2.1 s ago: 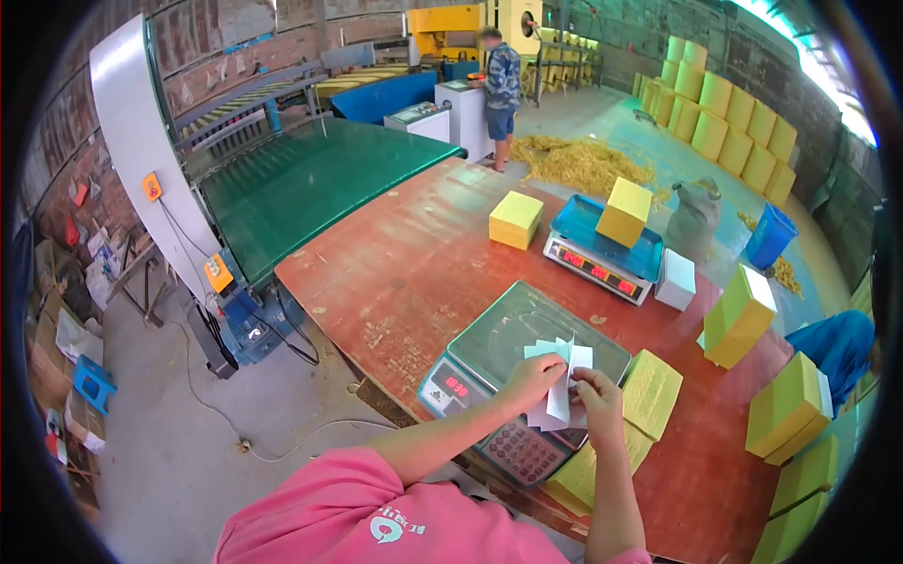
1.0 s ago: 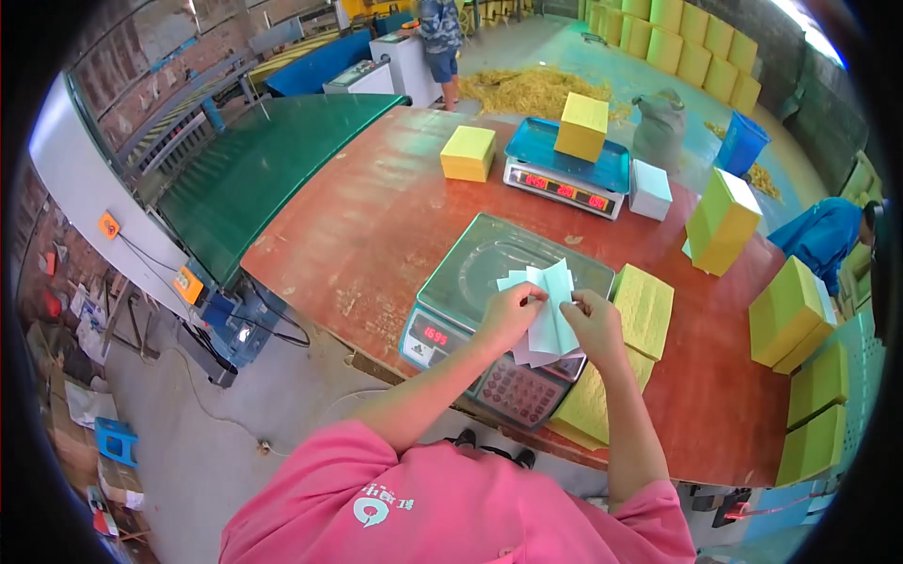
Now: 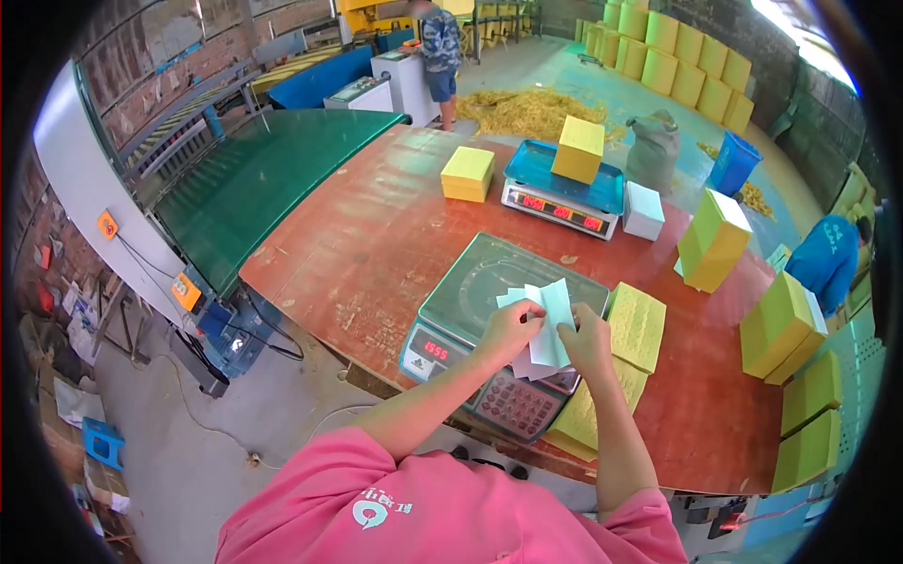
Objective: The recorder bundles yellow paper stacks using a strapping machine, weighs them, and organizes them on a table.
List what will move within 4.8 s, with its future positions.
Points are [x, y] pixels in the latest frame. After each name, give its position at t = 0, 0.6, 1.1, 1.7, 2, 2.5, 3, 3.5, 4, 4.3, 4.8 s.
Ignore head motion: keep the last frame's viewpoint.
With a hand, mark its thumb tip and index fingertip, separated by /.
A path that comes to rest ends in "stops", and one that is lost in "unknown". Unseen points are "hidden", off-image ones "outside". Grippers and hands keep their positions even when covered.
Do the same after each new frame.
white paper sheet: [545, 326] [544, 324] [542, 326] [596, 336] [721, 307] [797, 286] [785, 295] [786, 288] [796, 297] stops
white paper sheet: hidden hidden hidden [662, 347] [703, 404] [710, 410] [718, 409] [725, 407] [736, 408] [731, 410] [721, 411]
white paper sheet: hidden hidden hidden [625, 338] [678, 403] [684, 404] [690, 404] [696, 402] [706, 413] [715, 370] [661, 322]
left hand: [542, 320]/[542, 315] [542, 320]/[543, 315] [536, 319]/[539, 314] [562, 310]/[576, 249] [689, 295]/[699, 284] [790, 268]/[789, 262] [775, 275]/[773, 259] [776, 273]/[772, 255] [727, 383]/[720, 376] [721, 339]/[718, 337] [778, 297]/[783, 284]
right hand: [564, 326]/[570, 311] [566, 325]/[570, 302] [563, 325]/[568, 308] [686, 361]/[683, 357] [719, 410]/[717, 411] [725, 416]/[725, 419] [728, 420]/[730, 418] [736, 420]/[740, 413] [736, 425]/[738, 418] [742, 426]/[741, 421] [734, 424]/[734, 420]

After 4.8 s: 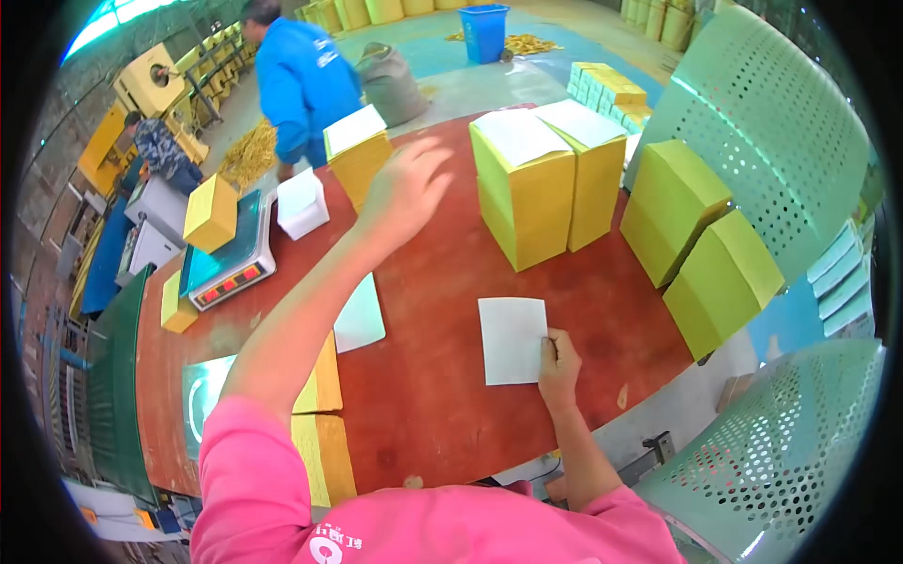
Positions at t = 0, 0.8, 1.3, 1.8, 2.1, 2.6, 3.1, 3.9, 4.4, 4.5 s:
tall yellow paper stack: [523, 197] [538, 238] [471, 460] [422, 529] [396, 482] [466, 402] [461, 398] [457, 402] stops
white paper sheet: [519, 135] [561, 187] [554, 399] [508, 474] [421, 419] [386, 378] hidden hidden hidden hidden
white paper sheet: [512, 340] [591, 320] [573, 367] [547, 422] [527, 459] [580, 407] [554, 420] [550, 404] hidden hidden
left hand: [444, 180]/[443, 156] [549, 198]/[536, 180] [539, 399]/[536, 353] [489, 492]/[494, 448] [383, 415]/[384, 371] [384, 368]/[398, 347] [377, 371]/[386, 350] unknown
right hand: [547, 340]/[543, 335] [595, 340]/[592, 329] [563, 444]/[570, 422] [475, 455]/[474, 431] [537, 460]/[532, 434] [580, 405]/[570, 400] [552, 417]/[557, 389] [558, 419]/[547, 402] [549, 427]/[542, 404] [555, 422]/[546, 402]

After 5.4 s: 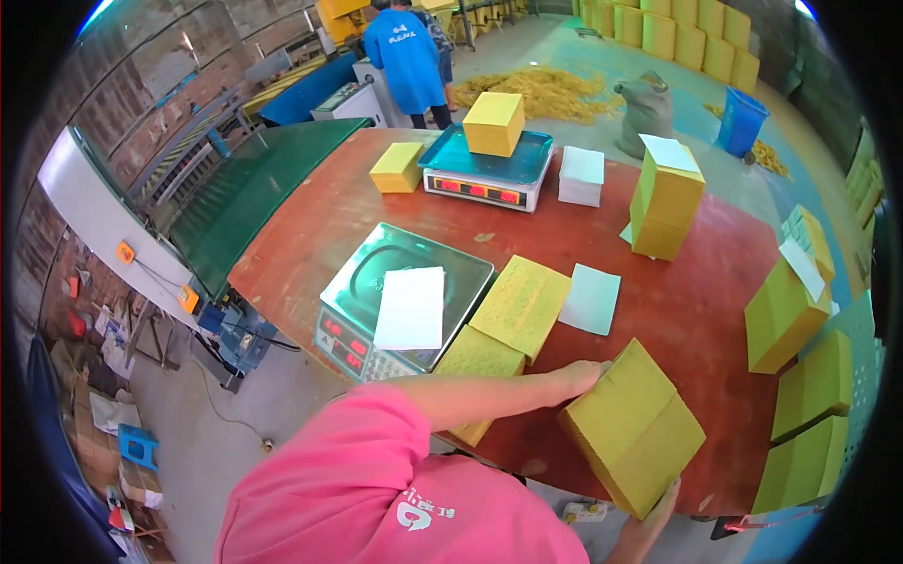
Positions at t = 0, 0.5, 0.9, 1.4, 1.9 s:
tall yellow paper stack: [634, 427] [628, 402] [627, 403] [632, 406] [620, 454]
left hand: [615, 364]/[619, 378] [565, 368]/[584, 355] [556, 363]/[571, 356] [584, 372]/[598, 354] [585, 370]/[583, 385]
right hand: [673, 484]/[670, 461] [678, 453]/[681, 441] [673, 450]/[686, 431] [669, 456]/[671, 440] [690, 456]/[673, 462]

